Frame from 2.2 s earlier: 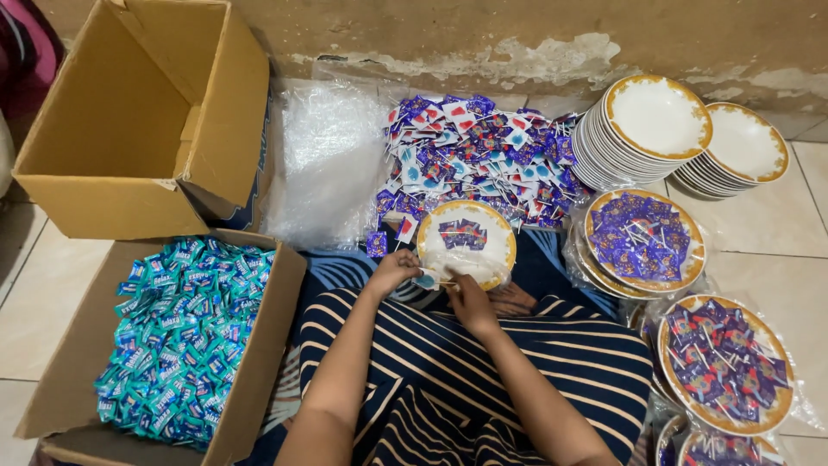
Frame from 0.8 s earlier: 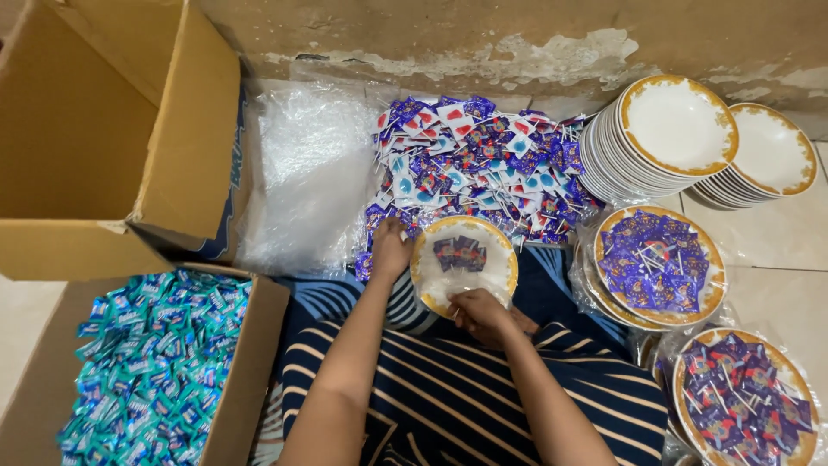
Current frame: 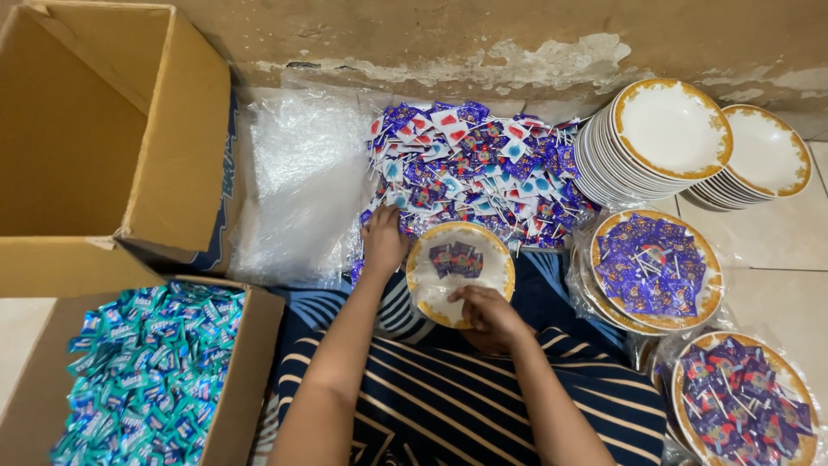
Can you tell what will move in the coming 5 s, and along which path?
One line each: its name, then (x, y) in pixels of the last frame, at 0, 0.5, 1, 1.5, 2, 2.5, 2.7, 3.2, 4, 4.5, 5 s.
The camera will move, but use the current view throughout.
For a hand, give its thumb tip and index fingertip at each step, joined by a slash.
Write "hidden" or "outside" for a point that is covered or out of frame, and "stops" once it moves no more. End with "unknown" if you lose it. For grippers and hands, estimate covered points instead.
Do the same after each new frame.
purple and white wrapped lollipop: hidden (443, 289) (469, 299) hidden hidden hidden hidden hidden hidden hidden hidden
purple and white wrapped lollipop: hidden hidden hidden hidden hidden hidden hidden hidden (525, 281) (472, 306) (468, 310)
purple and white wrapped lollipop: hidden hidden hidden hidden hidden hidden hidden hidden (380, 280) (381, 291) (398, 280)
left hand: (401, 236)/(399, 214) (432, 297)/(434, 285) (407, 293)/(415, 285) (400, 269)/(408, 261) (408, 227)/(404, 207) (432, 217)/(424, 190) (421, 221)/(423, 203) (389, 269)/(393, 253) (372, 277)/(368, 272) (371, 275)/(370, 275) (393, 269)/(394, 272)
right hand: (460, 289)/(452, 300) (467, 304)/(464, 291) (479, 318)/(477, 316) (464, 285)/(460, 292) (512, 226)/(514, 218) (503, 202)/(519, 180) (502, 216)/(496, 198) (522, 240)/(524, 237) (538, 269)/(539, 267) (479, 321)/(474, 309) (479, 322)/(479, 316)

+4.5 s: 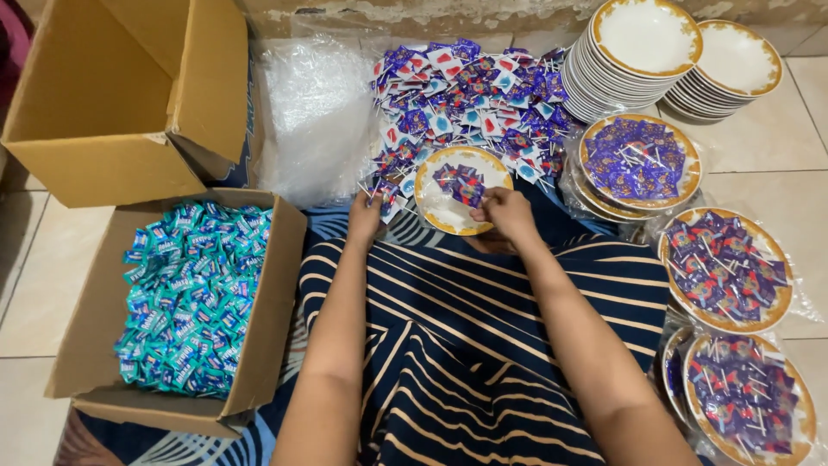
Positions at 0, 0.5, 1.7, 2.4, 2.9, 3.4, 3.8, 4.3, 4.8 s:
purple and white wrapped lollipop: (470, 194) (469, 227) hidden hidden hidden hidden hidden hidden hidden
purple and white wrapped lollipop: (388, 207) (403, 192) (417, 193) (461, 220) (446, 220) hidden hidden hidden hidden
purple and white wrapped lollipop: hidden hidden hidden hidden (402, 189) (411, 194) (424, 198) (453, 214) hidden
left hand: (379, 191)/(378, 194) (397, 179)/(399, 187) (412, 195)/(409, 187) (416, 199)/(407, 196) (403, 196)/(397, 179) (407, 190)/(400, 185) (416, 200)/(409, 194) (392, 198)/(396, 190) (412, 208)/(409, 191)
right hand: (476, 205)/(471, 198) (480, 235)/(480, 233) (452, 218)/(452, 219) (450, 224)/(468, 229) (461, 224)/(456, 224) (454, 225)/(447, 209) (448, 207)/(443, 212) (465, 224)/(464, 224) (455, 218)/(454, 219)

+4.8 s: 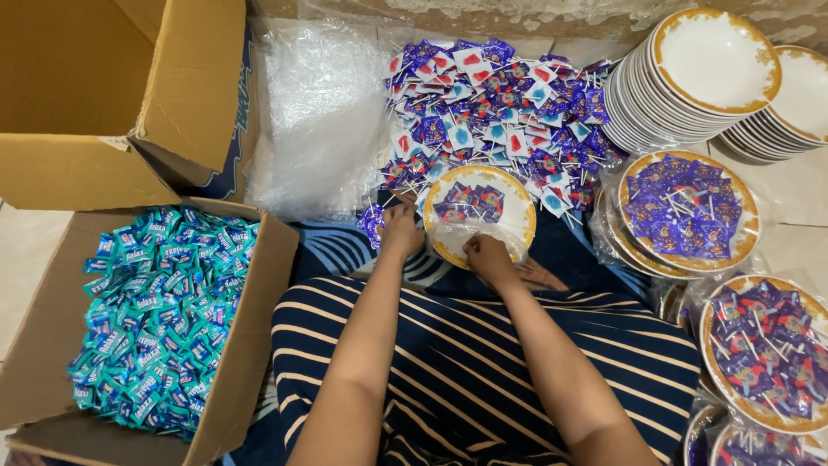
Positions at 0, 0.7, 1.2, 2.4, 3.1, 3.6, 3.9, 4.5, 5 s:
white wrapped blue lollipop: hidden (412, 207) (430, 243) hidden hidden hidden hidden hidden hidden
purple and white wrapped lollipop: hidden hidden hidden hidden (471, 245) (476, 244) (488, 244) hidden hidden
left hand: (419, 230)/(417, 209) (403, 200)/(399, 193) (422, 228)/(417, 223) (419, 205)/(417, 193) (439, 241)/(451, 233) (452, 250)/(460, 243) (470, 264)/(473, 250) (481, 275)/(482, 247) (464, 256)/(468, 250)
right hand: (465, 248)/(464, 247) (472, 249)/(465, 246) (459, 257)/(457, 256) (474, 238)/(476, 236) (482, 237)/(483, 229) (503, 232)/(499, 225) (524, 219)/(518, 217) (544, 228)/(557, 203) (513, 230)/(513, 199)

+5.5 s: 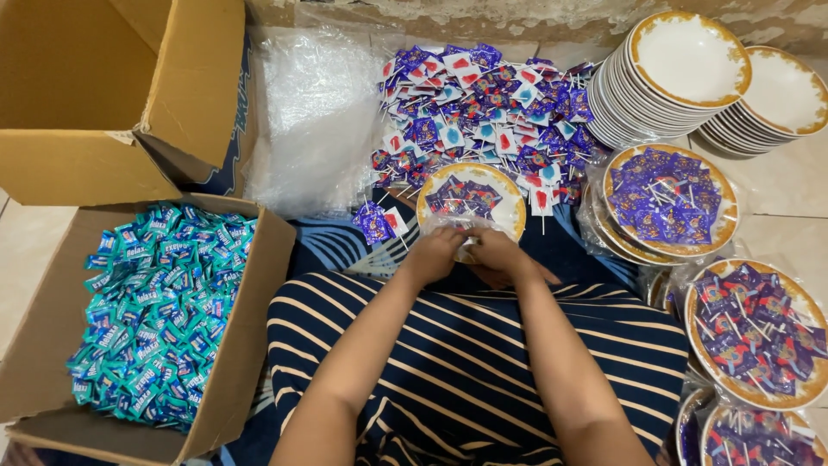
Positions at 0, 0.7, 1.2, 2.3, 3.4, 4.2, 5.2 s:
gold-rimmed plate in clear plastic bag: (471, 212) (470, 212) (459, 201) (457, 202) (475, 211) stops
left hand: (450, 254)/(462, 240) (459, 265)/(455, 227) (455, 255)/(446, 219) (417, 213)/(417, 213) (416, 208)/(419, 199) (403, 196)/(396, 178) (409, 214)/(408, 207)
right hand: (465, 246)/(461, 235) (537, 220)/(533, 218) (537, 202)/(549, 182) (486, 241)/(473, 240) (471, 257)/(464, 236) (477, 244)/(469, 240) (475, 238)/(473, 225)

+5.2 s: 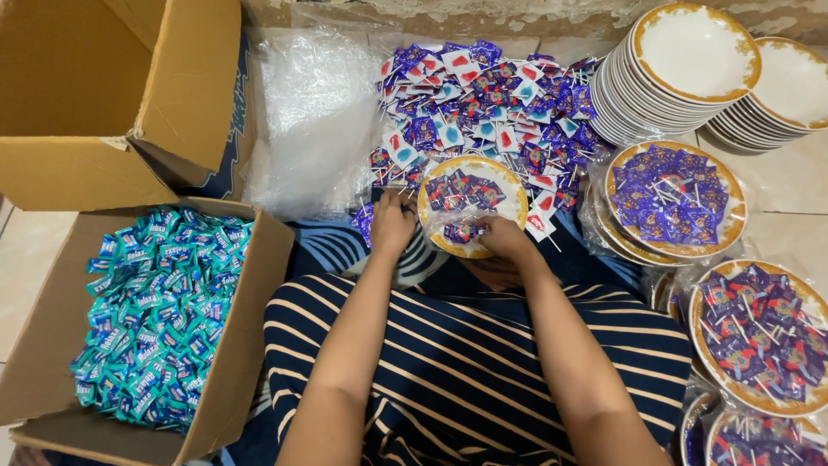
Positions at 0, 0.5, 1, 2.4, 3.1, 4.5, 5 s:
left hand: (408, 214)/(408, 206) (409, 214)/(408, 203) (452, 222)/(459, 206) (420, 211)/(424, 198) (404, 199)/(407, 197) (413, 204)/(410, 197) (406, 207)/(401, 193)
right hand: (476, 237)/(474, 224) (465, 234)/(466, 229) (505, 201)/(504, 199) (470, 252)/(467, 237) (467, 239)/(467, 233) (500, 243)/(495, 239) (469, 246)/(468, 241)

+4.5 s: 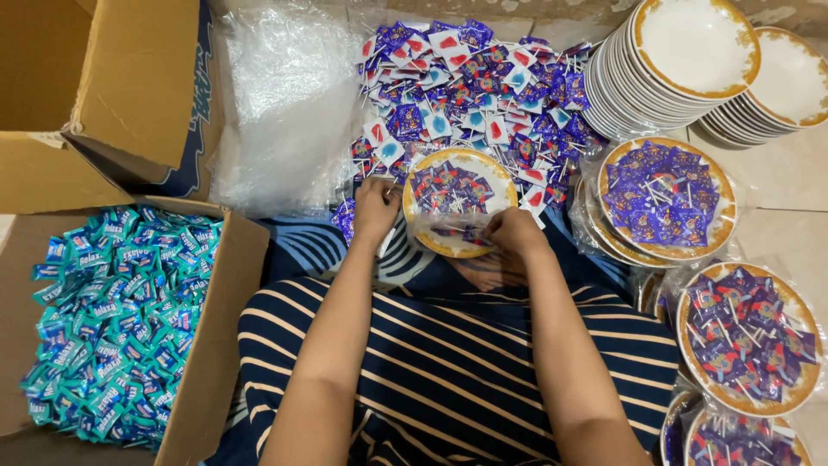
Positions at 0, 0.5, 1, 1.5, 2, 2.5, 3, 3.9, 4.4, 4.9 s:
left hand: (399, 197)/(395, 189) (391, 199)/(385, 184) (393, 198)/(392, 183) (379, 188)/(378, 187) (432, 230)/(435, 221) (399, 202)/(398, 185) (391, 201)/(393, 192) (440, 242)/(445, 238) (443, 233)/(446, 227) (397, 221)/(394, 187)
right hand: (489, 238)/(484, 233) (458, 245)/(456, 238) (460, 237)/(461, 228) (465, 236)/(466, 233) (471, 244)/(468, 233) (474, 251)/(483, 246) (449, 248)/(459, 248) (471, 259)/(468, 251) (471, 234)/(475, 229) (463, 261)/(462, 256)

